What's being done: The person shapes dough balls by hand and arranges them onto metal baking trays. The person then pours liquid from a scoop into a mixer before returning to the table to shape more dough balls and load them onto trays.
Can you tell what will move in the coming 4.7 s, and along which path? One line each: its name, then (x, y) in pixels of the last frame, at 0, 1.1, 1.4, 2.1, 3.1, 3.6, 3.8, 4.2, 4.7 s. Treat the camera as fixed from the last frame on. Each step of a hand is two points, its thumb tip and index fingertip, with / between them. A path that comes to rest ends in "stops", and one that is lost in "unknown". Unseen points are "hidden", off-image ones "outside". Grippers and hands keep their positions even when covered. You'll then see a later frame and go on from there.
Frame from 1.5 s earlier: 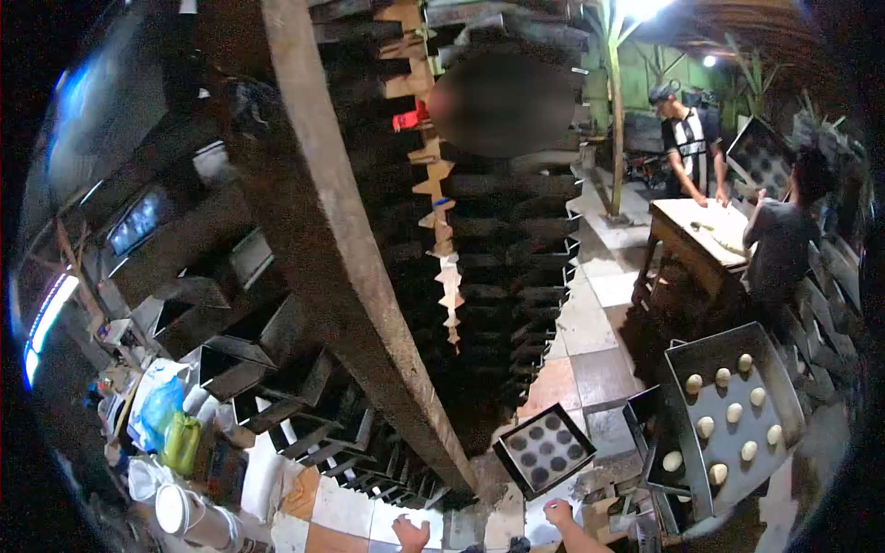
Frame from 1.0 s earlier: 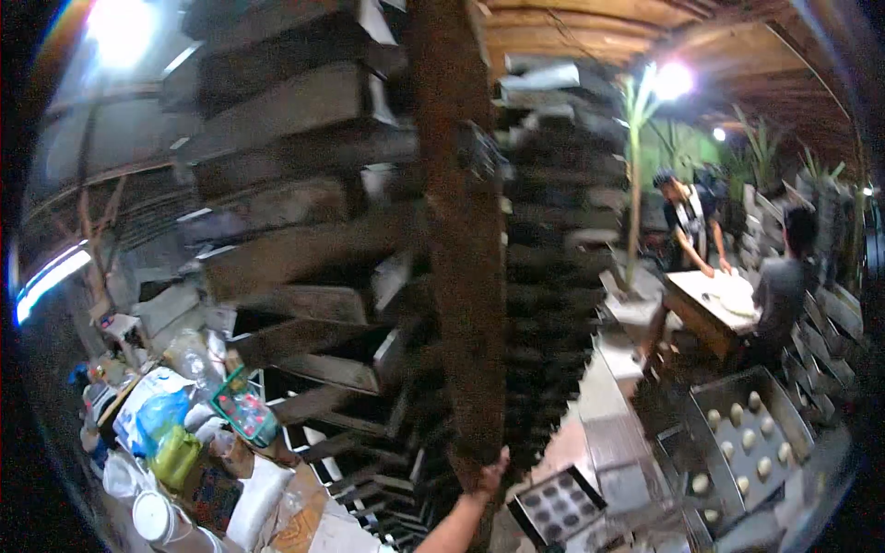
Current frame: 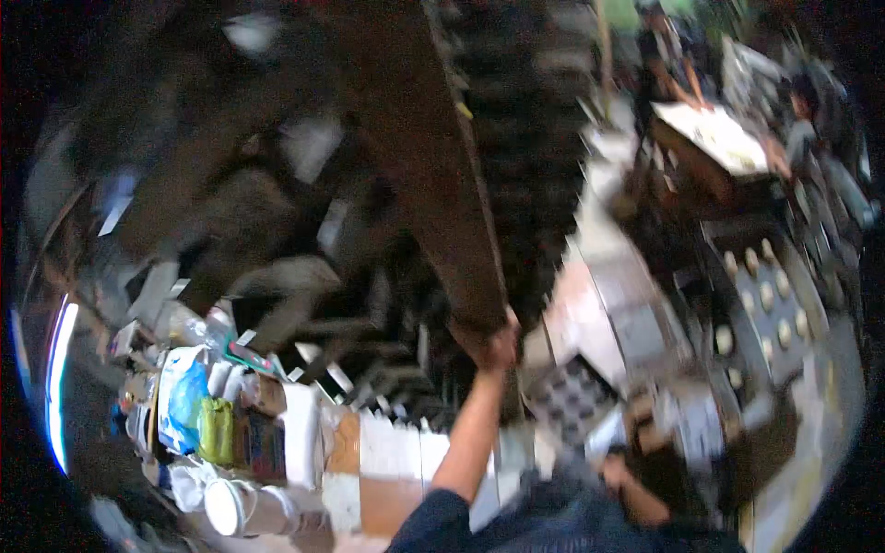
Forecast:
square metal baking tray with dark round marks: (571, 398) (571, 398) (571, 398) (575, 425) (489, 498) (593, 543) (580, 511) (736, 411) (779, 302)
left hand: (509, 310)/(476, 296) (477, 301)/(438, 298) (482, 309)/(444, 300) (504, 346)/(480, 329) outside/(442, 550) outside outside (633, 510)/(623, 469) (734, 278)/(729, 267)
right hand: (594, 418)/(594, 418) (651, 515)/(649, 517) (620, 507)/(618, 510) (580, 459)/(582, 466) (525, 552)/outside (592, 532)/(586, 515) (639, 519)/(634, 508) (802, 489)/(798, 464) (829, 371)/(823, 367)

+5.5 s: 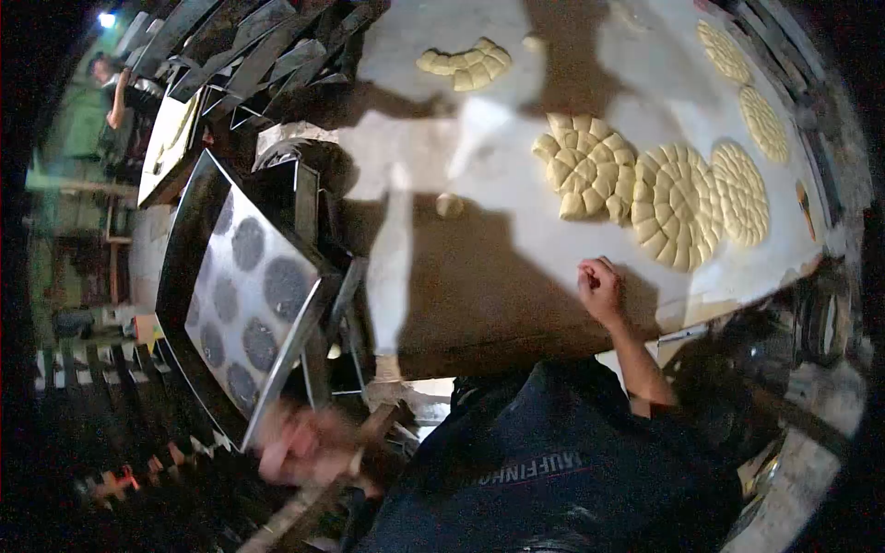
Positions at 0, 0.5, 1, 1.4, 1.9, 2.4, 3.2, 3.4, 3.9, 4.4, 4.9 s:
small dough ball: (449, 206) (527, 224) hidden hidden hidden hidden hidden hidden (465, 331) (410, 274) (283, 380)
left hand: (311, 416)/(290, 403) (526, 224)/(521, 213) (490, 333)/(466, 308) (445, 386)/(431, 375) (462, 357)/(453, 347) (458, 361)/(453, 356) (532, 325)/(512, 296) (550, 287)/(545, 265) (472, 331)/(446, 320) (412, 402)/(399, 383) (399, 395)/(398, 380)
right hand: (578, 269)/(578, 265) (599, 253)/(597, 249) (542, 280)/(538, 270) (538, 266)/(534, 252) (531, 271)/(528, 267) (538, 282)/(535, 277) (564, 290)/(545, 258) (587, 281)/(575, 248) (489, 334)/(458, 311) (411, 275)/(393, 264) (289, 406)/(254, 363)

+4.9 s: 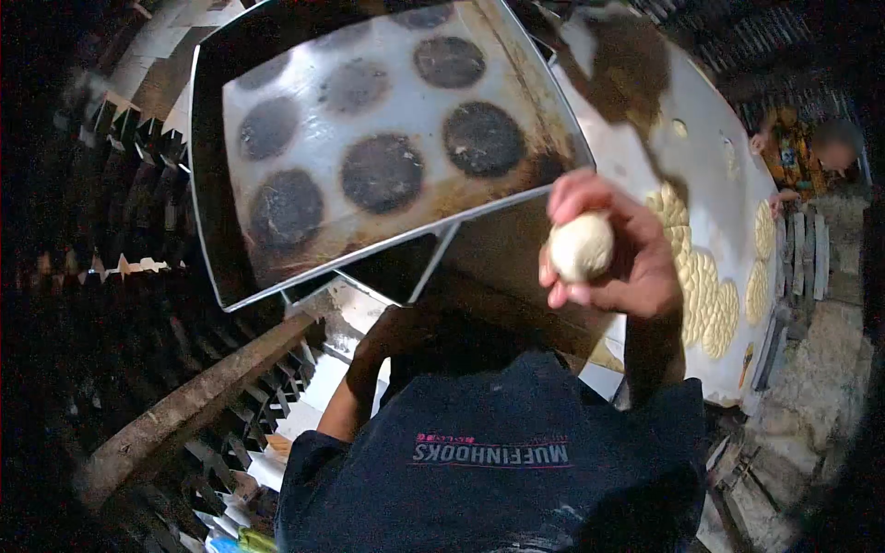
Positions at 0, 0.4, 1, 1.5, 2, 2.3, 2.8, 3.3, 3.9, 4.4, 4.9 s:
small dough ball: (581, 247) (481, 128) stops
small dough ball: hidden hidden hidden (653, 253) (574, 297) (589, 328) hidden hidden hidden hidden hidden
small dough ball: hidden hidden hidden (652, 246) (565, 286) (572, 323) hidden hidden hidden hidden hidden
left hand: (433, 320)/(436, 304) (414, 316)/(418, 308) (559, 342)/(556, 317) (664, 256)/(652, 248) (571, 295)/(566, 284) (579, 329)/(571, 312) (582, 291)/(582, 274) (603, 276)/(603, 269) (633, 259)/(636, 250) (619, 267)/(623, 254) (614, 266)/(620, 255)
right hand: (566, 283)/(557, 201) (497, 145)/(475, 98) (630, 251)/(630, 246) (646, 314)/(650, 311) (647, 317)/(646, 313) (587, 332)/(592, 320) (636, 328)/(641, 326) (639, 308)/(644, 304) (628, 296)/(633, 293) (627, 303)/(630, 300) (632, 303)/(632, 297)

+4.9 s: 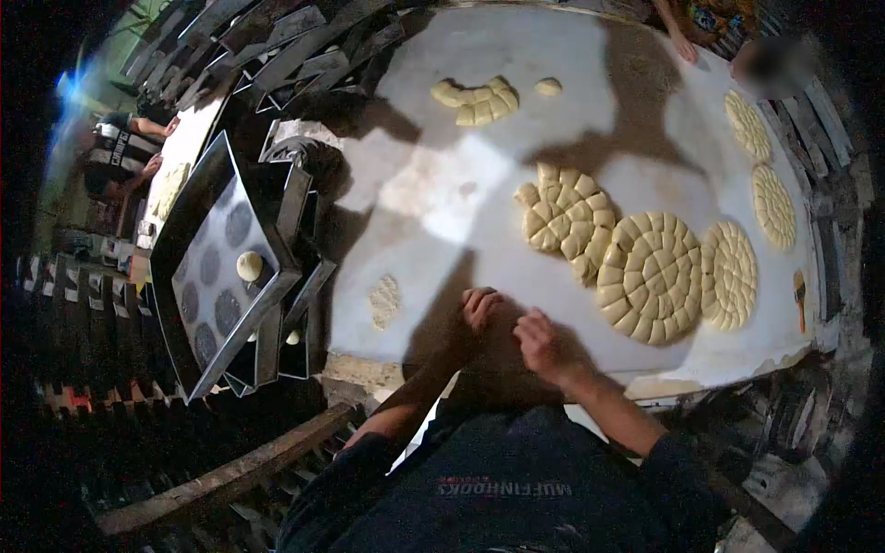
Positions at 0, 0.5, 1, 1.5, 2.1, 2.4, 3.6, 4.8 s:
small dough ball: hidden hidden (504, 306) (500, 314) (493, 325) (489, 332) (399, 295) (220, 310)
left hand: (491, 295)/(494, 280) (445, 239)/(440, 219) (368, 345)/(359, 331) (370, 372)/(360, 364) (379, 386)/(371, 379) (384, 379)/(376, 371) (377, 373)/(362, 351) (333, 411)/(324, 401)
right hand: (525, 328)/(526, 321) (493, 341)/(488, 319) (498, 297)/(489, 285) (482, 289)/(479, 287) (492, 316)/(491, 314) (478, 346)/(477, 321) (390, 308)/(376, 288) (221, 316)/(195, 302)

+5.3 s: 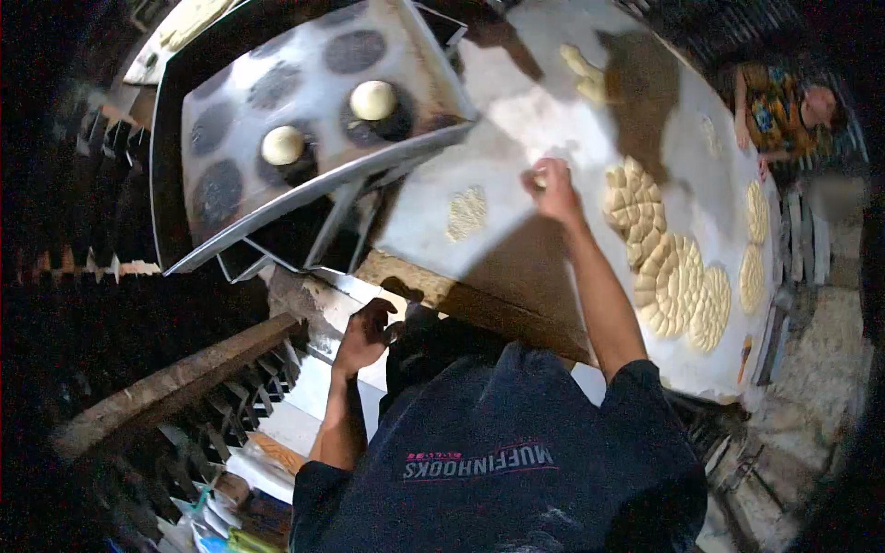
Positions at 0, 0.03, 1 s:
left hand: (401, 326)/(394, 314) (407, 325)/(400, 313) (500, 337)/(492, 333)
right hand: (527, 173)/(542, 163) (526, 182)/(540, 171) (570, 261)/(572, 259)

